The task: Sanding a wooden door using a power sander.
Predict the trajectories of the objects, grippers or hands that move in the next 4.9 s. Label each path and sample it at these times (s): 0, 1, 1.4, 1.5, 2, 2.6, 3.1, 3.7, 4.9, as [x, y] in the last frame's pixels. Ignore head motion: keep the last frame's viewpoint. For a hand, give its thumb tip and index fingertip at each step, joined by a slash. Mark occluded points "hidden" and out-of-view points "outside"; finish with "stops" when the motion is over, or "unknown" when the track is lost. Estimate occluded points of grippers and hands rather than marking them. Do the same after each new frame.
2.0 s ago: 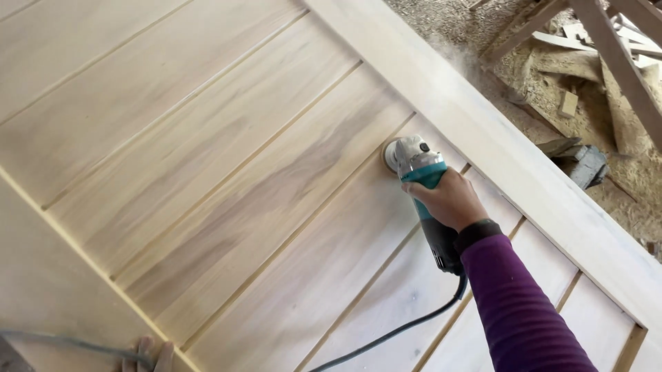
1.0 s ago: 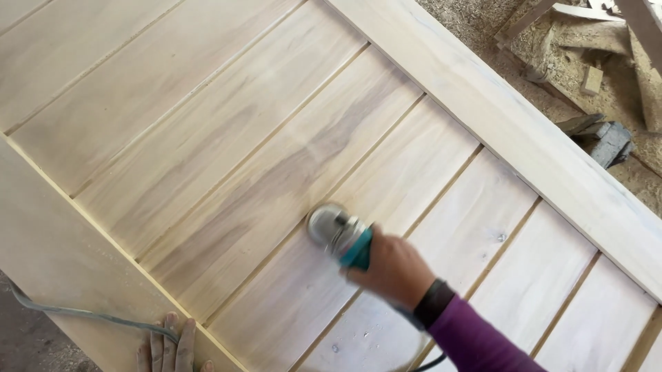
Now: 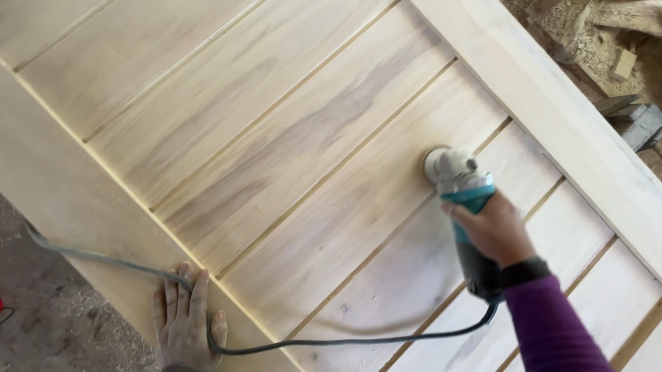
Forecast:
teal corded power sander: [469, 207] [309, 353] outside outside outside [469, 362] [501, 291] outside [388, 336]
left hand: [220, 309]/[200, 271] [212, 319]/[194, 273] [211, 318]/[195, 275] [209, 322]/[195, 278] outside/[249, 340] outside/[275, 351] outside/[272, 346] outside/[240, 364] outside/[253, 350]
right hand: [447, 206]/[464, 195] outside/[323, 347] outside outside outside outside/[477, 351] [476, 296]/[497, 277] outside [376, 357]/[401, 326]

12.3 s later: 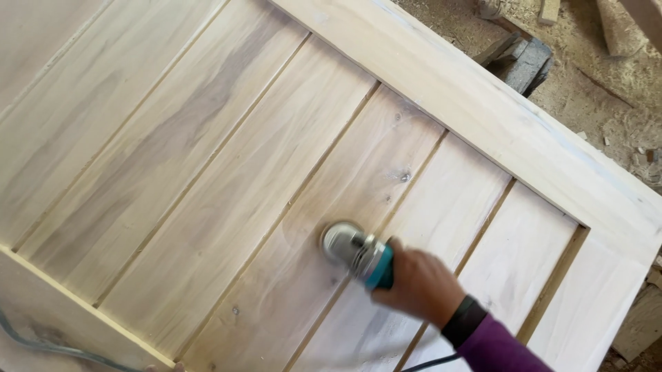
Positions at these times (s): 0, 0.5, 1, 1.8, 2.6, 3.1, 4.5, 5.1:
teal corded power sander: [372, 262] [438, 158] [393, 196] [264, 347] [293, 339] outside outside [378, 323]
right hand: [379, 295]/[385, 263] [416, 159]/[433, 156] [376, 206]/[398, 192] outside/[284, 328] [284, 363]/[304, 329] outside outside [365, 347]/[387, 317]

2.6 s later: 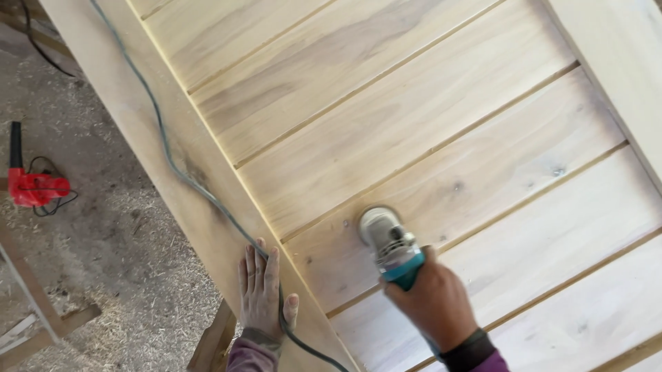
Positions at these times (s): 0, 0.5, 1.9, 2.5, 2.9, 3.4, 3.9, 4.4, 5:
teal corded power sander: [401, 265] [375, 304] [360, 339] [485, 288] [569, 290] outside [324, 361] [320, 362] outside
left hand: [294, 290]/[271, 247] [294, 292]/[268, 248] [289, 301]/[262, 257] [310, 293]/[290, 256] [310, 292]/[285, 257] [211, 335]/[217, 292] [222, 333]/[219, 297] [222, 329]/[220, 292] [230, 323]/[225, 286]
right hand: [388, 279]/[412, 261] [379, 328]/[393, 299] [355, 362]/[377, 331] [466, 302]/[495, 287] [547, 290]/[560, 288] outside [321, 342]/[310, 351] [314, 340]/[309, 359] outside

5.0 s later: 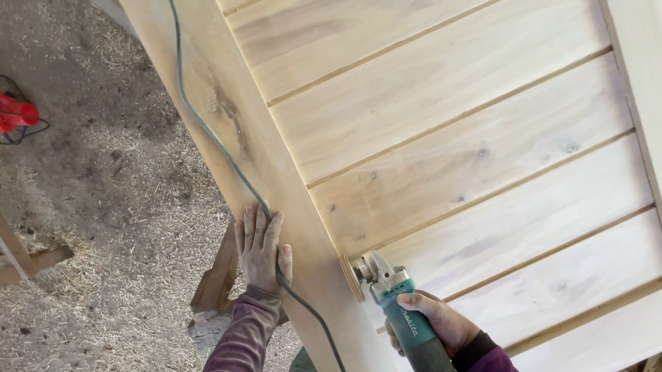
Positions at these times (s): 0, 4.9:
left hand: [287, 243]/[277, 211] outside

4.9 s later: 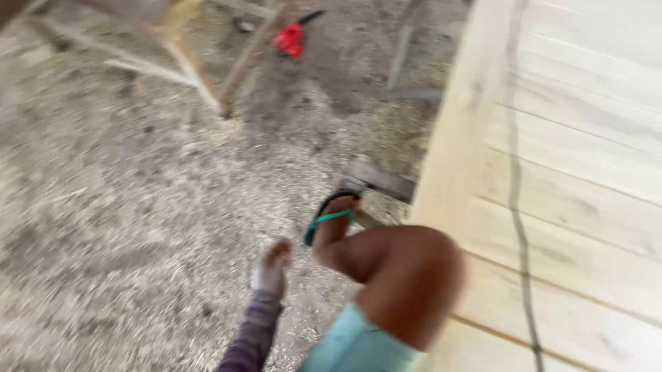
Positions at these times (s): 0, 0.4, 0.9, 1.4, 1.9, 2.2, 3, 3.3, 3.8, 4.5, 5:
teal corded power sander: hidden hidden hidden [551, 287] [521, 228] [515, 227] [511, 280] [529, 298] [611, 333] [609, 328] [534, 279]
left hand: [284, 256]/[284, 243] [430, 286]/[430, 263] [478, 217]/[462, 217] [465, 248]/[456, 227] [465, 247]/[454, 225] [465, 247]/[455, 224] [469, 245]/[459, 223] [471, 244]/[459, 222] [472, 249]/[461, 223] [476, 247]/[466, 223] [468, 247]/[459, 222]

